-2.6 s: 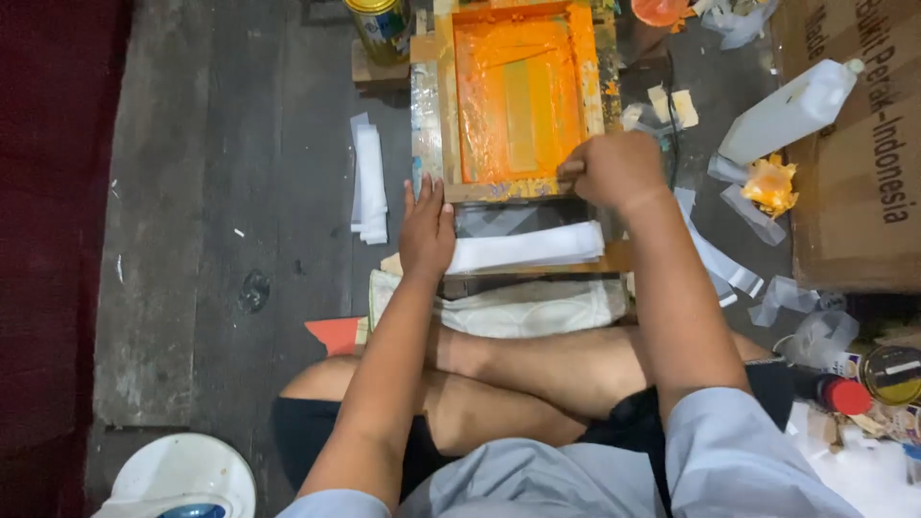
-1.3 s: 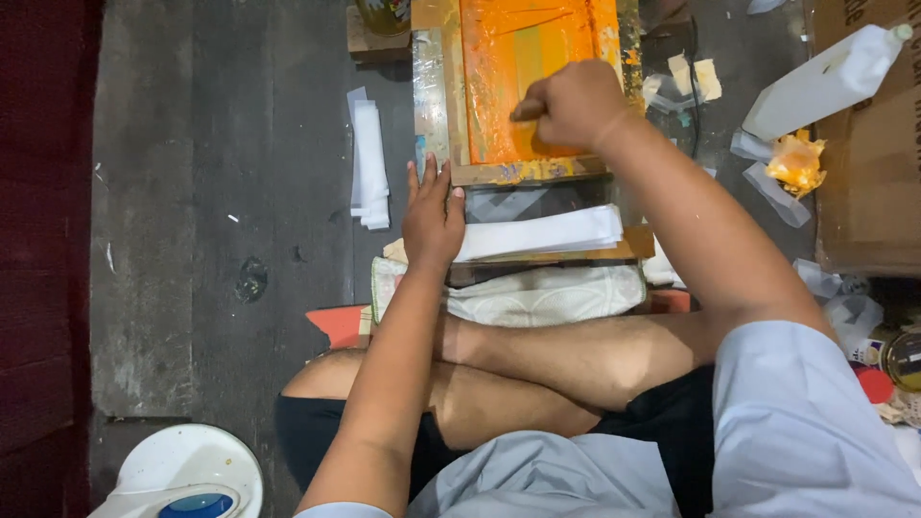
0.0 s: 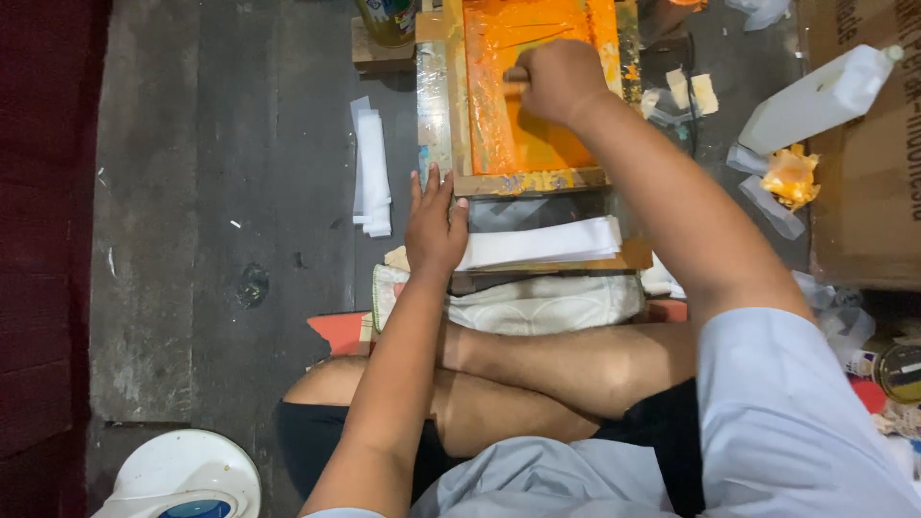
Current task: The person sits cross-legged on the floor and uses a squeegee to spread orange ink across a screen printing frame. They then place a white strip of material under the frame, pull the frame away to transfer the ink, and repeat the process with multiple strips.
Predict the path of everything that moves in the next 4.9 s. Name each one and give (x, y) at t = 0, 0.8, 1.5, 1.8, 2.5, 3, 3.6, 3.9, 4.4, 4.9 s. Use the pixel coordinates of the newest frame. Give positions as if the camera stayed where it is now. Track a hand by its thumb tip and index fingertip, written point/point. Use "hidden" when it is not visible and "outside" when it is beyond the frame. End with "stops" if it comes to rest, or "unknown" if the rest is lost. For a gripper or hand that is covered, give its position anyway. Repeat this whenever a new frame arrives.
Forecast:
wooden squeegee: (535, 79) (550, 171) (529, 75) (539, 133) (529, 60) (534, 147) (534, 56) (532, 67) (558, 171) (635, 156)
right hand: (526, 87)/(516, 81) (544, 175)/(534, 166) (523, 98)/(516, 71) (530, 152)/(517, 131) (515, 72)/(516, 54) (528, 157)/(520, 152) (522, 72)/(518, 56) (525, 84)/(516, 75) (559, 179)/(541, 154) (602, 175)/(599, 138)

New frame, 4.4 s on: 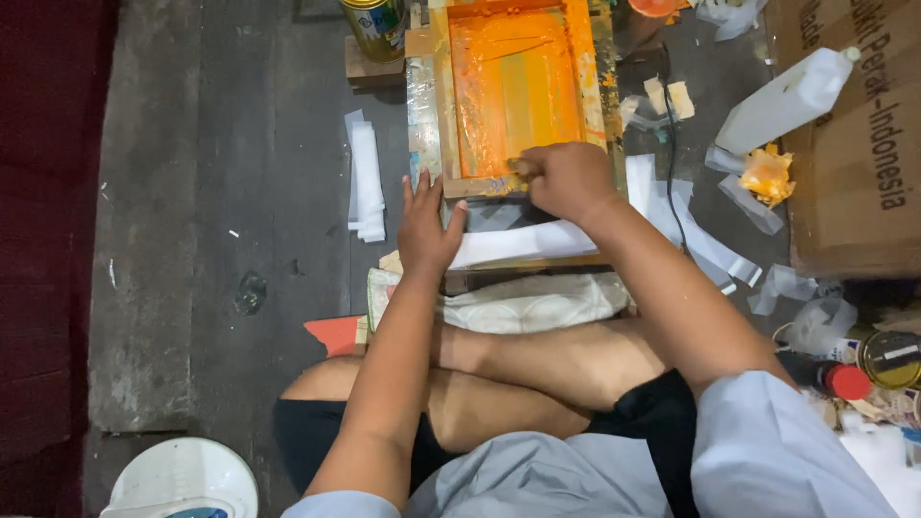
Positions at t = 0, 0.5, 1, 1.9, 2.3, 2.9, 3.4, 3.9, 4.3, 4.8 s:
wooden squeegee: (538, 167) (596, 149) (595, 152) (616, 65) (608, 84) (594, 144) stops
orange-inked screen printing frame: (518, 92) (518, 92) (518, 90) (523, 46) (515, 54) (511, 87) stops
translucent white strip: hidden hidden hidden (514, 152) (519, 178) (534, 242) (559, 206) (537, 203) (512, 196) (504, 206)
left hand: (464, 203)/(442, 178) (459, 201)/(441, 178) (409, 202)/(414, 182) (495, 209)/(514, 181) (486, 227)/(500, 210) (454, 256)/(470, 242) (458, 239)/(464, 229) (440, 233)/(433, 215) (412, 233)/(415, 198) (529, 214)/(496, 186)
right hand: (543, 180)/(525, 157) (584, 176)/(579, 141) (576, 188)/(576, 145) (595, 103)/(636, 61) (590, 127)/(619, 86) (577, 184)/(583, 147) (528, 234)/(531, 225) (588, 188)/(584, 197) (603, 186)/(591, 186) (574, 214)/(552, 202)

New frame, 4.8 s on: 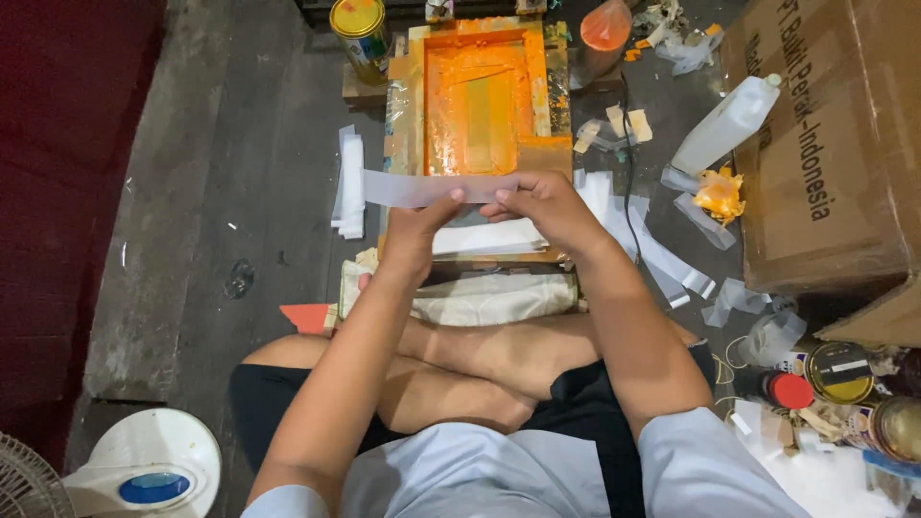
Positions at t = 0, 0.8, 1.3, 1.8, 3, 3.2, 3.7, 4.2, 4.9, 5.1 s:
translucent white strip: (443, 189) (440, 184) (466, 208) (449, 203) (458, 206) (459, 207) (447, 207) (417, 218) (442, 199) (443, 198)
left hand: (464, 196)/(444, 176) (382, 203)/(380, 201) (406, 220)/(399, 220) (386, 217)/(382, 212) (402, 233)/(392, 209) (401, 238)/(392, 210) (390, 242)/(365, 184) (439, 226)/(432, 195) (379, 201)/(376, 186) (384, 201)/(382, 189)
right hand: (497, 194)/(483, 186) (482, 195)/(478, 197) (452, 213)/(458, 230) (512, 191)/(510, 184) (522, 200)/(524, 177) (526, 199)/(527, 176) (519, 206)/(520, 188) (485, 215)/(486, 197) (510, 199)/(511, 184) (512, 197)/(515, 182)

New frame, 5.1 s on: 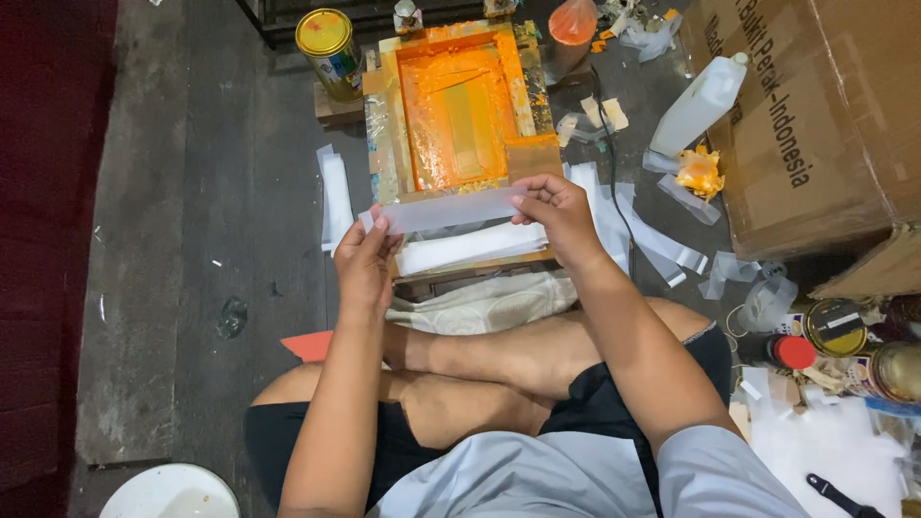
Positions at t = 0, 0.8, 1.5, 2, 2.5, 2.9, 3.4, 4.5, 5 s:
translucent white strip: (445, 210) (489, 226) (423, 229) (313, 202) (289, 175) (313, 194) (318, 193) (325, 194) (327, 195)
left hand: (384, 220)/(379, 208) (429, 238)/(421, 226) (369, 244)/(362, 229) (269, 262)/(277, 250) (289, 239)/(292, 223) (312, 250)/(320, 232) (345, 228)/(303, 214) (337, 231)/(324, 202) (340, 229)/(327, 202)
right hand: (515, 200)/(516, 185) (483, 218)/(482, 206) (496, 202)/(494, 196) (367, 149)/(366, 153) (301, 122)/(310, 125) (326, 148)/(312, 148) (310, 162)/(310, 142) (316, 174)/(319, 154) (321, 174)/(320, 157)

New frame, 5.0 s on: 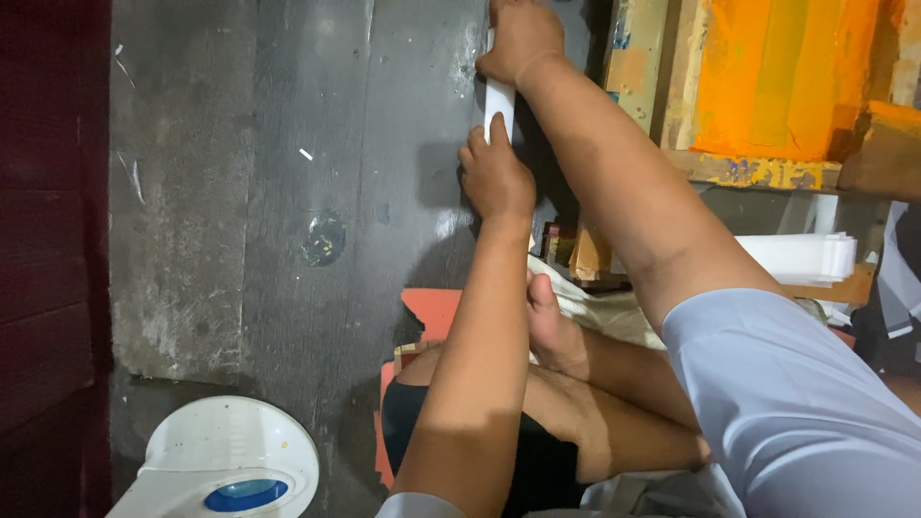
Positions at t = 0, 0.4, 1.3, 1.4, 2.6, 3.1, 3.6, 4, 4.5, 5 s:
translucent white strip: (499, 104) (505, 93) (530, 133) stops
translucent white strip: hidden hidden hidden hidden (776, 288) (788, 299) outside outside (865, 245) (910, 252)
small stack of white strips: (499, 108) (505, 98) (525, 130) stops
thick stack of white strips: (777, 259) (777, 259) (777, 259) (762, 281) (745, 268) (757, 279) stops
left hand: (505, 164)/(499, 117) (520, 139)/(498, 102) (708, 328)/(710, 298) (675, 324)/(683, 291) (665, 304)/(689, 270) (683, 317)/(704, 279) (809, 370)/(826, 318) outside (779, 238)/(762, 239) (796, 258)/(785, 253)
right hand: (488, 60)/(494, 27) outside outside (909, 333)/(918, 285) (855, 319)/(868, 273) (871, 324)/(896, 284) outside outside outside (906, 284)/(891, 278)

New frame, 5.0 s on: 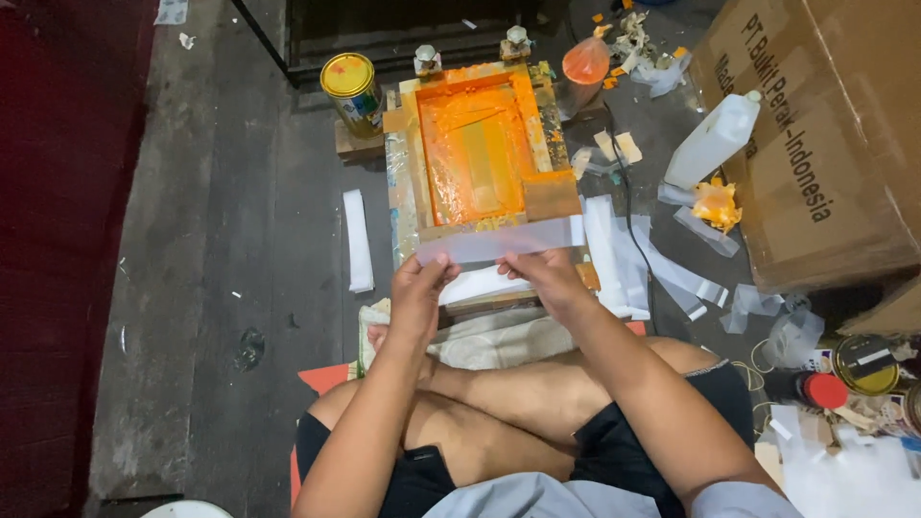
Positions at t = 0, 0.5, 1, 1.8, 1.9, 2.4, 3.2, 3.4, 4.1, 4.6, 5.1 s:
translucent white strip: (501, 239) (511, 247) (484, 236) (486, 238) (486, 239) (482, 254) (450, 274) (448, 273) (490, 252) (506, 261) (511, 261)
left hand: (445, 257)/(444, 257) (454, 264)/(451, 261) (430, 258)/(427, 258) (422, 259)/(424, 256) (423, 258)/(425, 251) (426, 264)/(416, 252) (471, 273)/(465, 249) (469, 268)/(465, 250) (423, 261)/(429, 256) (442, 267)/(449, 266) (444, 267)/(450, 266)
right hand: (509, 256)/(507, 256) (506, 254)/(503, 266) (545, 228)/(543, 234) (550, 230)/(548, 225) (551, 229)/(549, 224) (541, 245)/(544, 227) (512, 273)/(511, 251) (511, 271)/(510, 250) (546, 244)/(551, 220) (509, 266)/(502, 244) (501, 263)/(502, 265)

